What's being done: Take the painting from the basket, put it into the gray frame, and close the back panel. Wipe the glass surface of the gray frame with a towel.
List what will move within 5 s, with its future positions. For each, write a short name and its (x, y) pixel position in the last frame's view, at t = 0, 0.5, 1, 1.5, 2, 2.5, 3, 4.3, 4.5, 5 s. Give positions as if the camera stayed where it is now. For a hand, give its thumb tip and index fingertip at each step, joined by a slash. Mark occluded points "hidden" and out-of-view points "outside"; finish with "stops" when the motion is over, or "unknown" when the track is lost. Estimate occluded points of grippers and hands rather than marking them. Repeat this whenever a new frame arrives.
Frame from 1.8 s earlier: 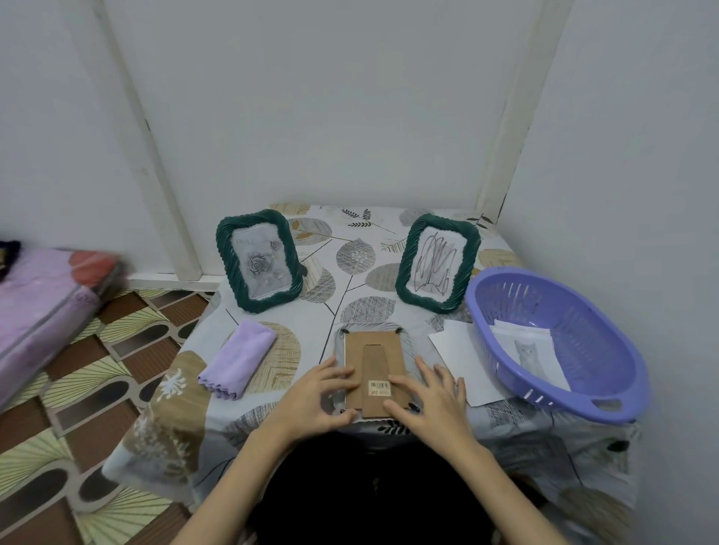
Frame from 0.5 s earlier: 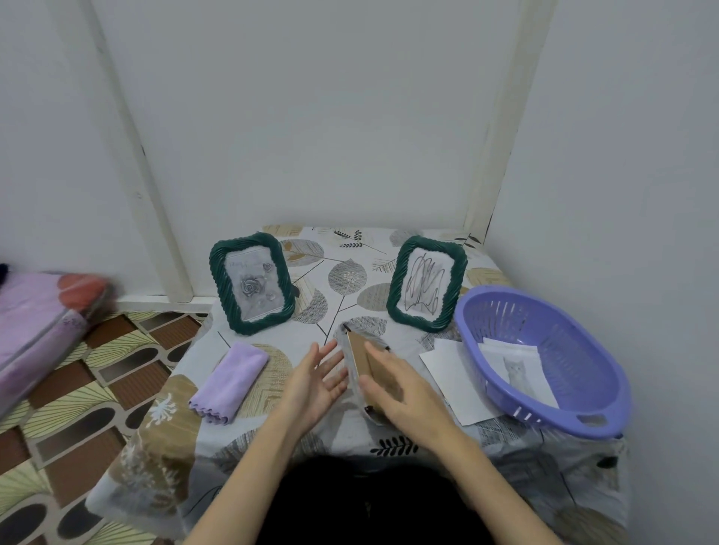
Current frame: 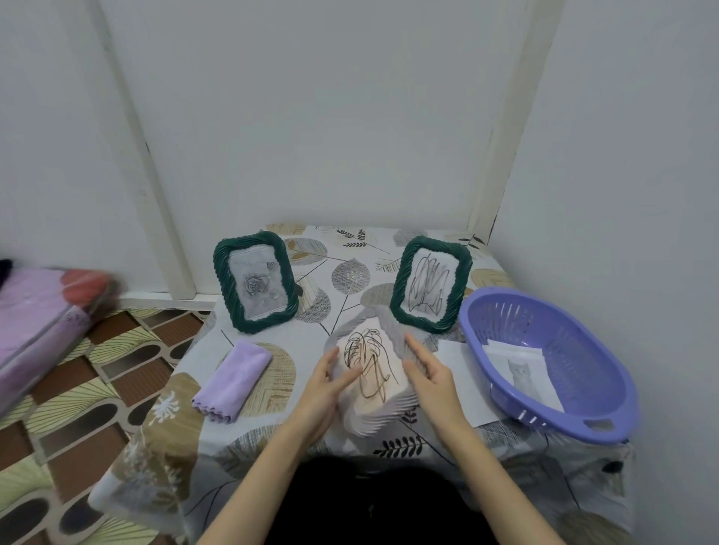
gray picture frame: (370, 369) (356, 387) (351, 399) (351, 399) (348, 380) (336, 376) (331, 377) (339, 382) stops
lilac towel: (233, 381) (233, 381) (246, 379) (348, 362) (364, 371) (343, 356) (339, 364) (342, 376) (356, 394) (355, 386)
left hand: (361, 372)/(343, 349) (354, 391)/(327, 352) (235, 375)/(225, 357) (335, 349)/(342, 336) (333, 364)/(327, 356) (337, 431)/(330, 354) (338, 431)/(331, 354) (339, 432)/(331, 356) stops
right hand: (401, 361)/(403, 334) (392, 404)/(402, 369) (386, 404)/(398, 372) (351, 353)/(362, 340) (370, 387)/(374, 381) (343, 366)/(342, 352) (343, 379)/(340, 367) (340, 395)/(333, 392) (357, 415)/(348, 410) (353, 396)/(347, 372)

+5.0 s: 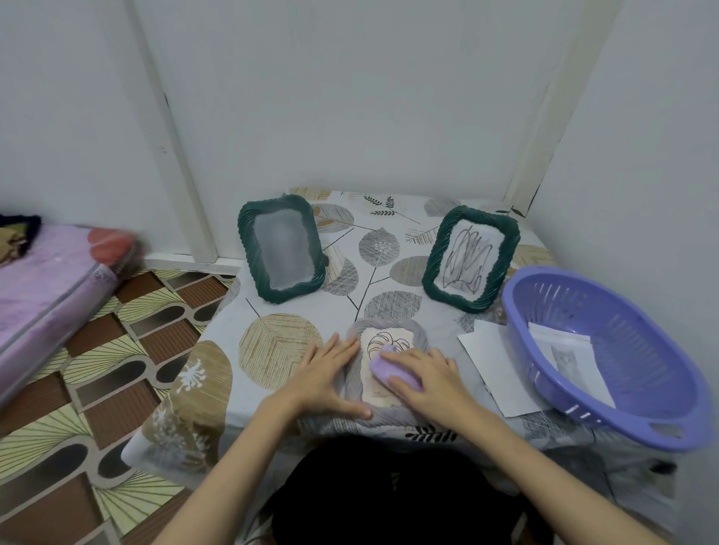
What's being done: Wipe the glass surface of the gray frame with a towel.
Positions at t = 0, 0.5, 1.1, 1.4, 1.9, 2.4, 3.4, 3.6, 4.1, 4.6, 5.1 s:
lilac towel: (391, 369) (384, 374) (390, 388) (395, 389) (412, 382) (399, 379) (393, 377) (381, 339) (372, 338) (367, 339) (381, 342)
right hand: (388, 377)/(378, 350) (374, 382)/(372, 370) (383, 402)/(378, 390) (387, 406)/(384, 394) (396, 373)/(395, 337) (408, 395)/(391, 379) (392, 390)/(385, 369) (377, 338)/(370, 328) (373, 342)/(366, 324) (369, 344)/(359, 327) (383, 346)/(374, 329)

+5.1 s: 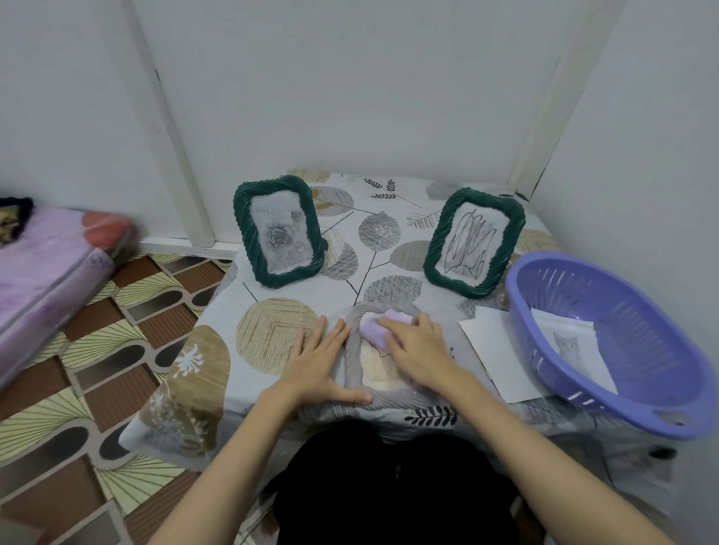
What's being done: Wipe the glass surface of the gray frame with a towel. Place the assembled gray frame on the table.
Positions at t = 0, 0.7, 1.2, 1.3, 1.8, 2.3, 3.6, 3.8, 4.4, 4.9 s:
gray picture frame: (386, 356) (388, 354) (386, 355) (386, 355) (389, 353) (401, 335) (372, 214) (370, 219) (374, 228) (373, 227)
lilac towel: (381, 328) (437, 394) (314, 347) (272, 348) (263, 350) stops
left hand: (372, 400)/(351, 320) (385, 398)/(347, 323) (310, 336)/(314, 287) (268, 326)/(276, 298) (373, 344)/(353, 318) (375, 324)/(362, 276) (348, 210)/(351, 178) (350, 213)/(353, 179) (356, 220)/(359, 178) (392, 209)/(405, 181)
right hand: (383, 332)/(374, 315) (444, 379)/(429, 364) (389, 350)/(384, 332) (408, 356)/(405, 334) (422, 357)/(434, 342) (435, 346)/(448, 316) (401, 210)/(397, 161) (397, 215)/(395, 169) (401, 221)/(401, 179) (461, 207)/(460, 173)

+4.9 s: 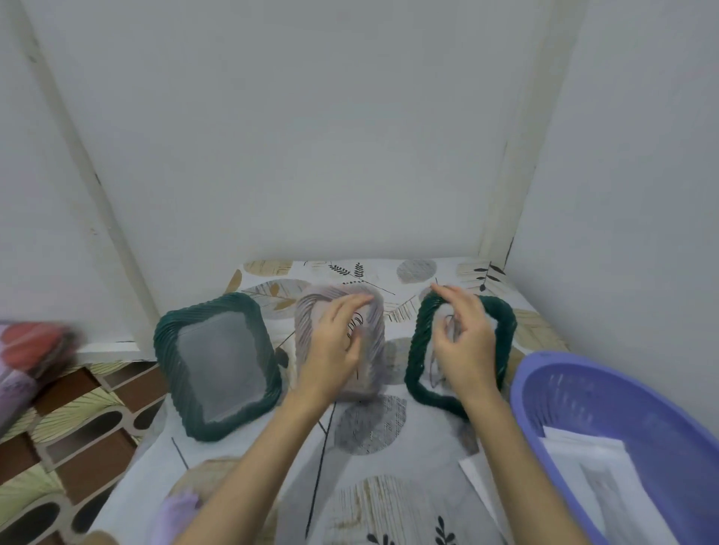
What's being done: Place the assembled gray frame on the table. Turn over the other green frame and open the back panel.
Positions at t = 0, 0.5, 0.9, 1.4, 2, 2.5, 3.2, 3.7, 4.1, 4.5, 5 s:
green picture frame with scribbled glass: (458, 353) (460, 351) (413, 419) outside outside outside outside outside outside outside outside
left hand: (359, 327)/(370, 294) (433, 353)/(432, 292) (387, 399)/(369, 346) (370, 473)/(370, 445) outside/(339, 457) outside/(324, 479) outside/(330, 474) outside/(340, 524) outside outside outside
right hand: (441, 320)/(434, 281) (516, 341)/(502, 287) (478, 374)/(476, 328) (442, 454)/(439, 434) (420, 490)/(412, 452) (391, 525)/(399, 469) (394, 528)/(398, 494) outside/(402, 491) outside outside outside

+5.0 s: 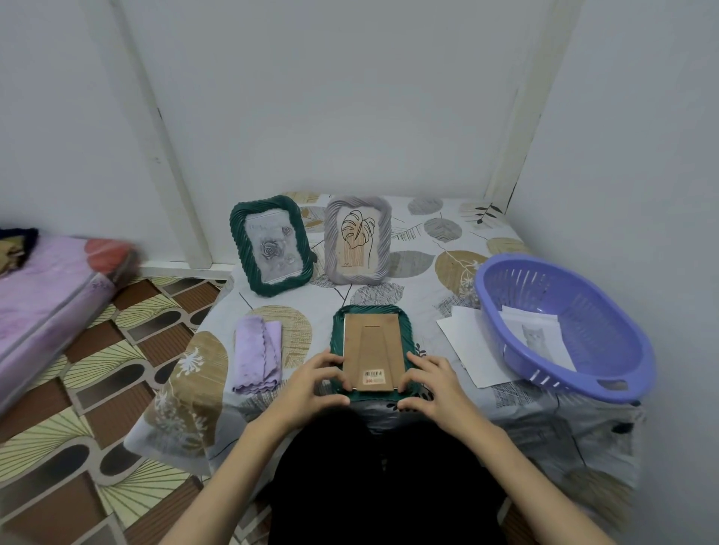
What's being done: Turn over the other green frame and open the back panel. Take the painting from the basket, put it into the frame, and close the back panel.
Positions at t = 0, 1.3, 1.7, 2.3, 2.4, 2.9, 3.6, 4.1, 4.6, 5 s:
brown cardboard back panel: (373, 351) (379, 326) (318, 331) (313, 349) (314, 348) (313, 350) (307, 347) stops
blank white paper sheet: hidden (385, 351) (385, 351) (385, 351) (385, 351) (385, 351) (381, 343) (411, 314) (480, 346) (489, 345)
purple plastic basket: (564, 326) (564, 326) (564, 326) (564, 326) (564, 326) (564, 326) (564, 326) (564, 326) (582, 315) (573, 319)
left hand: (354, 405)/(357, 393) (355, 331)/(349, 307) (301, 336)/(297, 301) (309, 339)/(301, 323) (310, 338)/(304, 323) (314, 333)/(313, 324) (373, 358)/(356, 325) (393, 319)/(394, 287) (460, 350)/(450, 313) (481, 358)/(470, 320)
right hand: (392, 406)/(396, 394) (368, 358)/(397, 335) (377, 358)/(393, 331) (430, 355)/(422, 336) (429, 356)/(421, 337) (426, 356)/(419, 344) (406, 348)/(409, 348) (446, 320)/(444, 308) (527, 316)/(519, 292) (512, 328)/(503, 302)

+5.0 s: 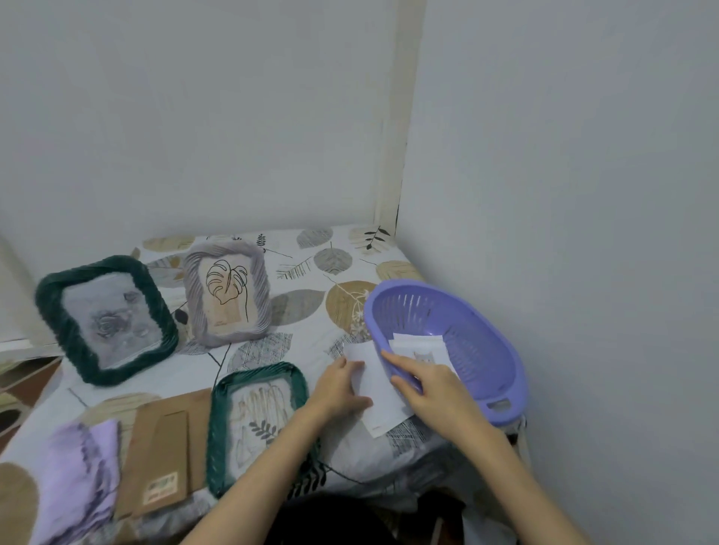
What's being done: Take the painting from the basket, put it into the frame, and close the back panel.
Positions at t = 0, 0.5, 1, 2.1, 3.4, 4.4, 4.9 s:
blank white paper sheet: (380, 388) (362, 388) stops
paper with gray cat painting: (425, 355) (425, 355) (420, 366) (261, 365) (262, 425) stops
purple plastic basket: (446, 349) (432, 356) stops
left hand: (375, 402)/(362, 360) (340, 335)/(347, 322) (371, 358)/(360, 326) (251, 329)/(289, 337) (242, 451)/(240, 406) (253, 460)/(244, 398) (204, 419)/(151, 403)
right hand: (391, 373)/(380, 345) (371, 388)/(362, 357) (437, 399)/(446, 347) (247, 412)/(261, 357) (281, 438)/(279, 406) (281, 387)/(287, 357) (283, 385)/(282, 362)

